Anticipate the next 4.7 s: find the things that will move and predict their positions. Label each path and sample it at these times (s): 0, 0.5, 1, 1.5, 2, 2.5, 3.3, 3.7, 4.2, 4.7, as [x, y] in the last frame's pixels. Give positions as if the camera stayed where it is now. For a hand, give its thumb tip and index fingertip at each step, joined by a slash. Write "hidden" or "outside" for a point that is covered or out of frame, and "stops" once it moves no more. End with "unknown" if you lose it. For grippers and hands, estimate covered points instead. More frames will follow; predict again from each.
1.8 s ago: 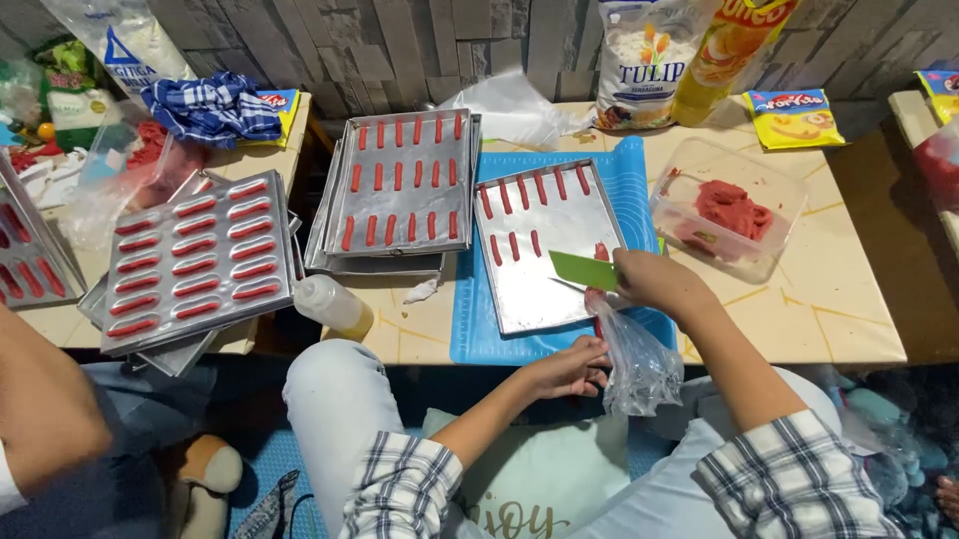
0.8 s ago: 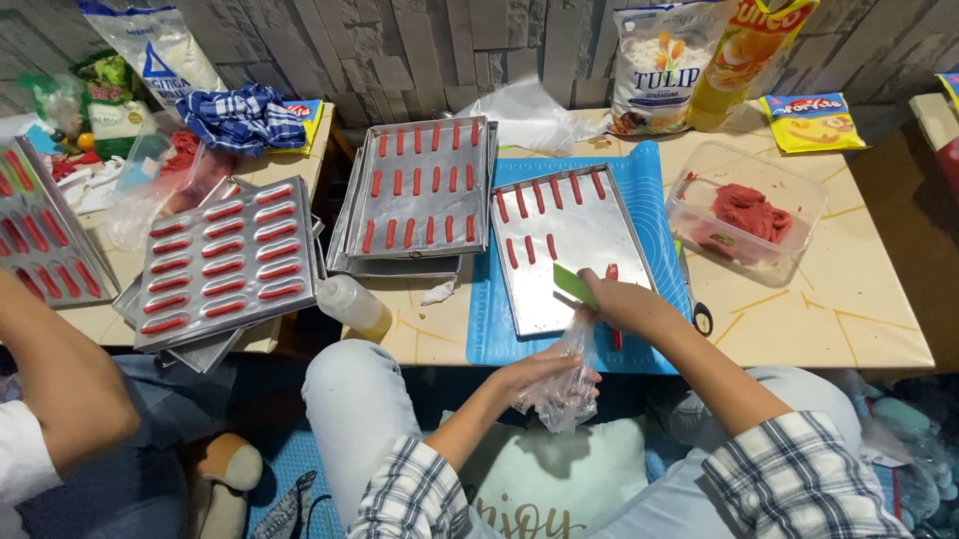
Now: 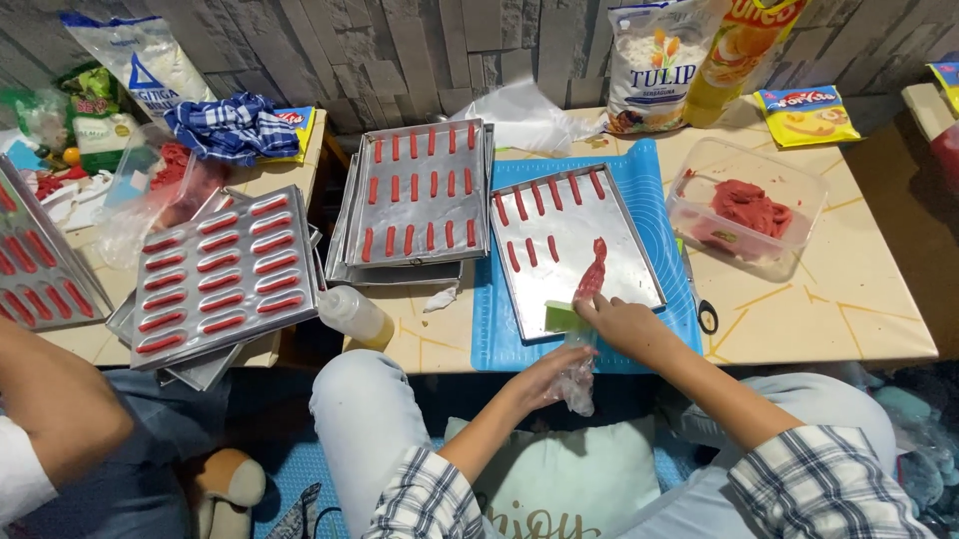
green plastic dough scraper: [568, 317] [562, 314] [559, 314] [556, 315] [556, 316] [616, 236] [759, 225] stops
clear piping bag with red dough: [581, 329] [584, 343] [590, 349] [597, 357] [599, 359] [607, 356] [605, 364] [607, 365] [619, 284] [629, 250]
left hand: [586, 347]/[586, 344] [604, 372]/[597, 366] [607, 384]/[604, 378] [620, 405]/[616, 393] [625, 419]/[618, 404] [636, 418]/[628, 381] [631, 424]/[633, 408] [630, 432]/[627, 406] [601, 367]/[610, 355] [585, 343]/[590, 325]
right hand: [610, 320]/[581, 303] [596, 323]/[568, 309] [590, 320]/[562, 307] [587, 318]/[559, 308] [592, 329]/[557, 310] [667, 256]/[642, 226] [618, 285]/[625, 269] [571, 315]/[581, 303] [630, 216]/[612, 196] [668, 142]/[634, 138]

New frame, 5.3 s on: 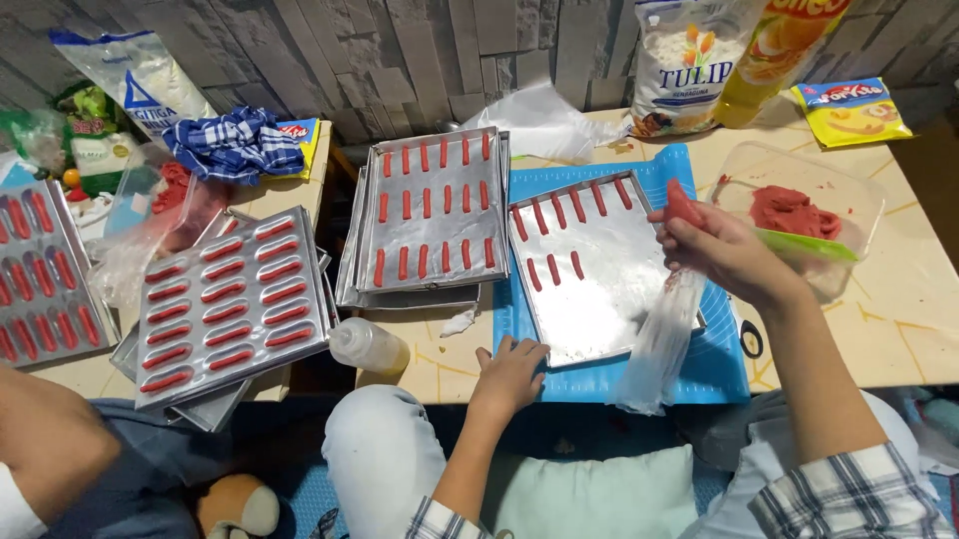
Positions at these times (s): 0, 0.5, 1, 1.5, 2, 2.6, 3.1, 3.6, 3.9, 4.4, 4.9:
clear piping bag with red dough: [671, 307] [676, 347] [663, 343] [661, 344] [660, 345] [662, 346] [664, 346] [666, 350] [669, 352] [672, 354] [662, 366]
left hand: [539, 375]/[544, 347] [539, 380]/[550, 370] stops
right hand: [674, 224]/[654, 217] [612, 272]/[638, 279] [593, 268]/[622, 274] [594, 266]/[620, 275] [595, 266]/[619, 277] [596, 270]/[622, 278] [599, 274]/[624, 282] [603, 278]/[624, 287] [606, 280]/[624, 290] [608, 284]/[625, 295] [604, 295]/[624, 310]

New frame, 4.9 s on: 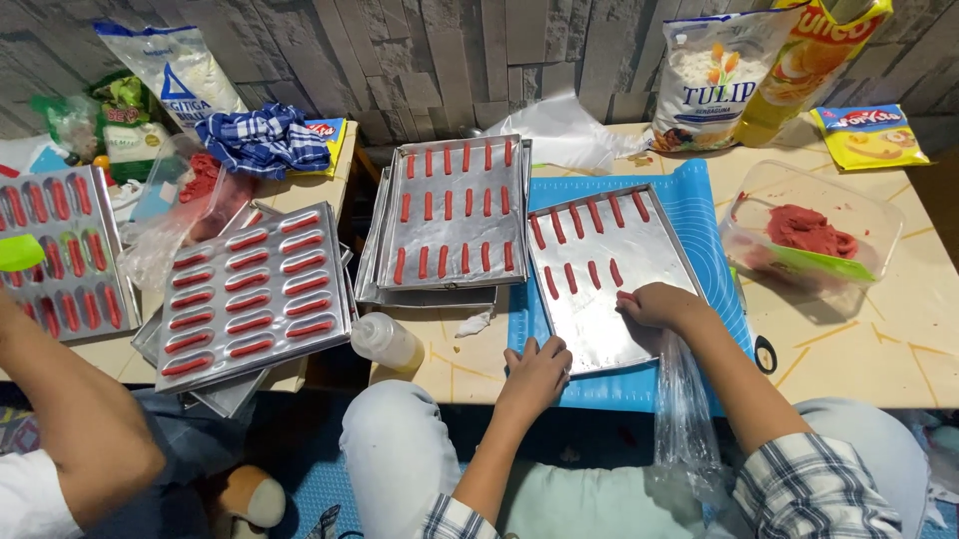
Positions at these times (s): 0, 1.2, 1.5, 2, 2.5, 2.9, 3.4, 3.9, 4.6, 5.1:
clear piping bag with red dough: [677, 374] [686, 352] [685, 352] [685, 351] [685, 355] [685, 357] [686, 360] [692, 363] [717, 323] [745, 340]
right hand: [619, 302]/[639, 317] [636, 262]/[655, 275] [637, 264]/[655, 276] [635, 265]/[652, 279] [635, 271]/[651, 286] [637, 276]/[649, 292] [638, 284]/[651, 301] [642, 287]/[656, 302] [677, 268]/[680, 255] [711, 282]/[722, 267]

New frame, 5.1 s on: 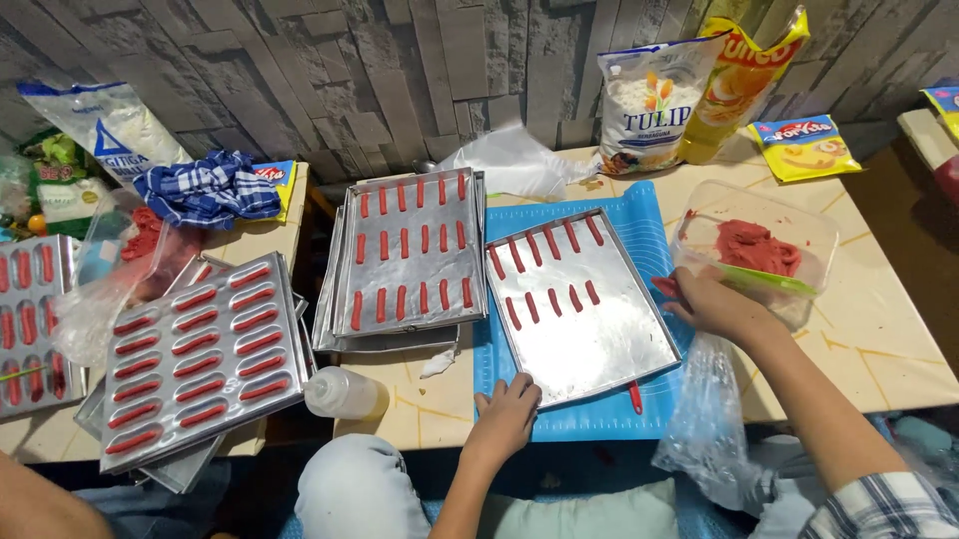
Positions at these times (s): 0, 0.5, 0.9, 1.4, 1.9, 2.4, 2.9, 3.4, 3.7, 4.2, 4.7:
clear piping bag with red dough: [707, 367] [745, 380] [651, 372] [693, 387] [709, 358] [757, 330] [684, 305] [688, 314] [662, 293] [671, 311] [629, 312]
left hand: [530, 410]/[535, 399] [528, 417]/[536, 403] [528, 418]/[536, 401] [534, 423]/[537, 401] [537, 426]/[540, 401] stops
right hand: [670, 309]/[680, 294] [721, 301]/[725, 314] [600, 305]/[612, 308] [680, 321]/[662, 324] [720, 295]/[692, 275] [747, 242]/[730, 239] [727, 229]/[712, 221] [704, 223]/[703, 228] [692, 223]/[686, 205] [694, 228]/[697, 235] [674, 252]/[659, 237]

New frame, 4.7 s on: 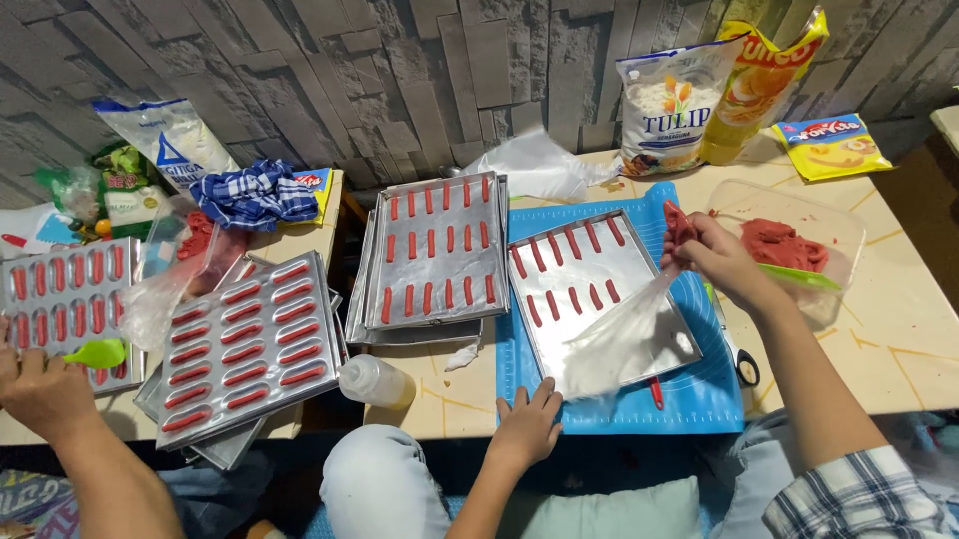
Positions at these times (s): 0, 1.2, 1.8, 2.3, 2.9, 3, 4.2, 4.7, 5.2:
clear piping bag with red dough: [641, 307] [658, 346] stops
right hand: [684, 249]/[669, 234] [638, 282]/[650, 286] [628, 279]/[649, 284] [633, 284]/[649, 288] [636, 288]/[647, 292] [638, 290]/[646, 293] [647, 296]/[653, 296] [641, 296]/[651, 297] [649, 300]/[647, 301]

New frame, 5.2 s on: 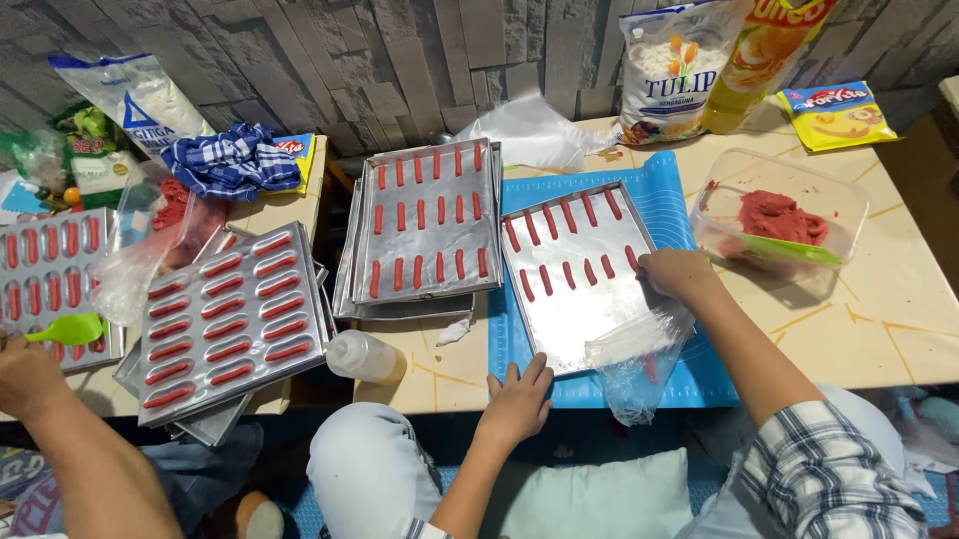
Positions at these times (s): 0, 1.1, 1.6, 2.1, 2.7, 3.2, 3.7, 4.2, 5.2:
green plastic dough scraper: [793, 249] [793, 249] [793, 249] [793, 249] [793, 249] [793, 249] [793, 249] [795, 242] [797, 229]
clear piping bag with red dough: [650, 325] [650, 330] [638, 359] [640, 374] [645, 371] [615, 370] [559, 404] [557, 434] [574, 448]
flat metal baking tray partly filled with red dough strips: [589, 277] [588, 280] [592, 268] [597, 263] [587, 245] stops
left hand: [544, 403]/[546, 371] [542, 400]/[546, 374] [537, 369]/[555, 364] [559, 372]/[565, 353] [552, 324]/[558, 318] [616, 344]/[600, 313] [589, 351]/[593, 352] [603, 376]/[601, 381] [603, 403]/[607, 386]
right hand: [646, 273]/[644, 273] [651, 265]/[654, 262] [628, 281]/[630, 280] [648, 282]/[651, 277] [657, 282]/[657, 274] [627, 289]/[627, 283] [748, 300]/[750, 297] [828, 270]/[854, 237] [841, 244]/[840, 227]

